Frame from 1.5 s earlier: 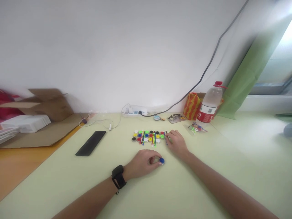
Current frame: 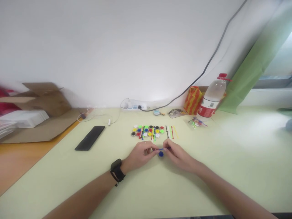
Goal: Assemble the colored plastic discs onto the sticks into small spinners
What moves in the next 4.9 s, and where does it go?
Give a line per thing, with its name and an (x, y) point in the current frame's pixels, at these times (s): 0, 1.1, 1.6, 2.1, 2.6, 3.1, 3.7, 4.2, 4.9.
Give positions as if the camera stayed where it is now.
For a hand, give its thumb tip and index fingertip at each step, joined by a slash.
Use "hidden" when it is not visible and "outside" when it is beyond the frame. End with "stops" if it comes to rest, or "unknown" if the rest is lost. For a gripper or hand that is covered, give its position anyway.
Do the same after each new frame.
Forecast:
white plastic arrow stick: (170, 132) (170, 132) (170, 132) (170, 132) (170, 132) (170, 132) (170, 138) (168, 132) (164, 136)
left hand: (158, 152)/(158, 151) (159, 157)/(163, 157) (157, 159)/(162, 150) (150, 145)/(155, 141) (150, 141)/(151, 143) (151, 144)/(152, 146) stops
right hand: (166, 150)/(166, 153) (166, 154)/(162, 156) (165, 153)/(163, 148) (164, 188)/(166, 204) (173, 137)/(174, 141) (174, 136)/(171, 135) (172, 136)/(170, 137) (174, 133)/(174, 135) (172, 138)/(168, 139)

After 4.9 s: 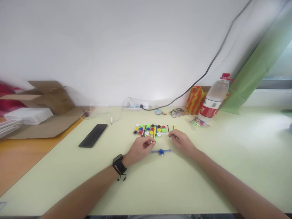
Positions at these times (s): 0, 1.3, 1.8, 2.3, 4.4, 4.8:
white plastic disc: (159, 134) (164, 138) (162, 139) (160, 144) stops
white plastic arrow stick: (166, 134) (169, 138) (167, 139) (164, 142) (164, 144) (164, 136)
right hand: (174, 137)/(170, 138) (176, 139)/(173, 141) (176, 140)/(173, 142) (174, 142)/(172, 145) (167, 147)/(163, 144) (170, 139)/(170, 143)

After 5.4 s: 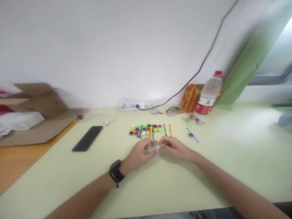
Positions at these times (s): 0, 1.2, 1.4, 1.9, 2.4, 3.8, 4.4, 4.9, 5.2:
green plastic arrow stick: (172, 130) (172, 130) (172, 130) (172, 130) (172, 130) (171, 128) (168, 131) (167, 136) (159, 150)
left hand: (158, 150)/(158, 146) (156, 153)/(159, 151) (157, 155)/(160, 153) (151, 143)/(152, 139) (149, 140)/(150, 138) (147, 138)/(148, 138) (144, 137)/(146, 137) (146, 138)/(147, 138) (147, 140)/(149, 139)
right hand: (162, 145)/(161, 149) (161, 147)/(161, 146) (161, 147)/(162, 148) (167, 142)/(167, 140) (171, 136)/(177, 147) (170, 130)/(168, 131) (172, 130)/(172, 131) (163, 143)/(163, 139) (162, 150)/(156, 151)

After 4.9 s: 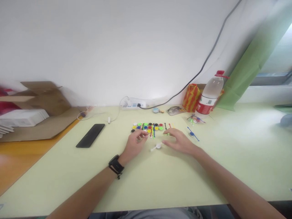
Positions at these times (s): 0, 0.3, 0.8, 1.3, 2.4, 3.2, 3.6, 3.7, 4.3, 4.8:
white plastic disc: (158, 146) (154, 149) (154, 149) (155, 142) (152, 138) (155, 140) (153, 138) stops
white plastic arrow stick: (157, 147) (153, 149) (154, 151) (153, 144) (152, 138) (156, 140) (153, 139) (154, 139) (151, 136) (152, 136)
green plastic arrow stick: (167, 134) (160, 147) (157, 152) (159, 146) (176, 139) (170, 143) (176, 139) (177, 138) (179, 137) (175, 138)
left hand: (147, 136)/(148, 136) (149, 138)/(150, 137) (150, 140)/(153, 138) (153, 139)/(159, 140) (152, 138)/(153, 136) (154, 141)/(156, 138) (153, 139)/(153, 136) (153, 139)/(153, 136) (150, 136)/(151, 133) (150, 137)/(151, 135)
right hand: (164, 141)/(164, 136) (163, 148)/(157, 148) (161, 149)/(153, 148) (162, 144)/(158, 144) (163, 139)/(172, 151) (161, 140)/(158, 138) (166, 145)/(169, 152) (166, 143)/(167, 149) (167, 131)/(163, 136) (164, 134)/(162, 136)

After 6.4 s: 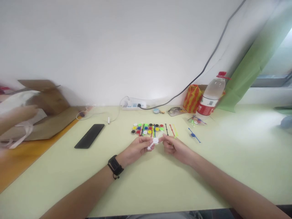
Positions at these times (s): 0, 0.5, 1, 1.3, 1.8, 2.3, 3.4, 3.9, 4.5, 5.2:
white plastic disc: (156, 141) (158, 145) (184, 140) (185, 137) hidden hidden (185, 137) stops
white plastic arrow stick: (155, 142) (159, 146) (184, 141) (185, 139) hidden hidden (186, 136) stops
green plastic disc: (162, 129) (162, 129) (162, 129) (162, 129) (162, 129) (162, 129) (159, 143) (155, 146) (156, 145) (155, 148)
green plastic arrow stick: (176, 137) (173, 139) (185, 133) (185, 133) (171, 142) (167, 130) (164, 141) (163, 149) (152, 148) (155, 148)
left hand: (154, 142)/(155, 144) (156, 145)/(158, 147) (156, 143)/(157, 146) (154, 140)/(157, 145) (151, 138)/(157, 147) (155, 147)/(158, 150) (156, 149)/(157, 144) (158, 149)/(156, 146) (159, 149)/(161, 144) (158, 151)/(157, 150)
right hand: (163, 135)/(160, 143) (159, 145)/(160, 147) (184, 139)/(183, 137) (183, 134)/(182, 128) (172, 152)/(173, 145) (174, 134)/(167, 132) (172, 142)/(170, 142) (166, 159)/(164, 151) (161, 147)/(157, 146) (160, 146)/(159, 143)

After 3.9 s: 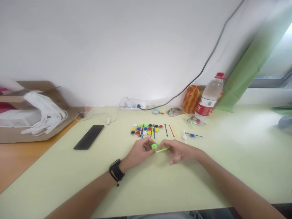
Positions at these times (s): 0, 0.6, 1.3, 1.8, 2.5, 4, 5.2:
green plastic disc: (154, 146) (155, 146) (155, 148) (152, 140) (152, 141) (157, 143) (156, 142)
green plastic arrow stick: (162, 150) (152, 149) (155, 148) (152, 140) (150, 143) (157, 144) (157, 145)
left hand: (157, 150)/(156, 146) (159, 150)/(160, 144) (158, 151)/(157, 150) (155, 144)/(149, 142) (156, 146)/(152, 141) (156, 146)/(155, 141) (155, 143)/(155, 140)
right hand: (166, 160)/(163, 152) (161, 147)/(156, 146) (160, 147)/(159, 143) (155, 150)/(156, 145) (159, 142)/(159, 136) (159, 144)/(161, 143) (165, 138)/(168, 149)

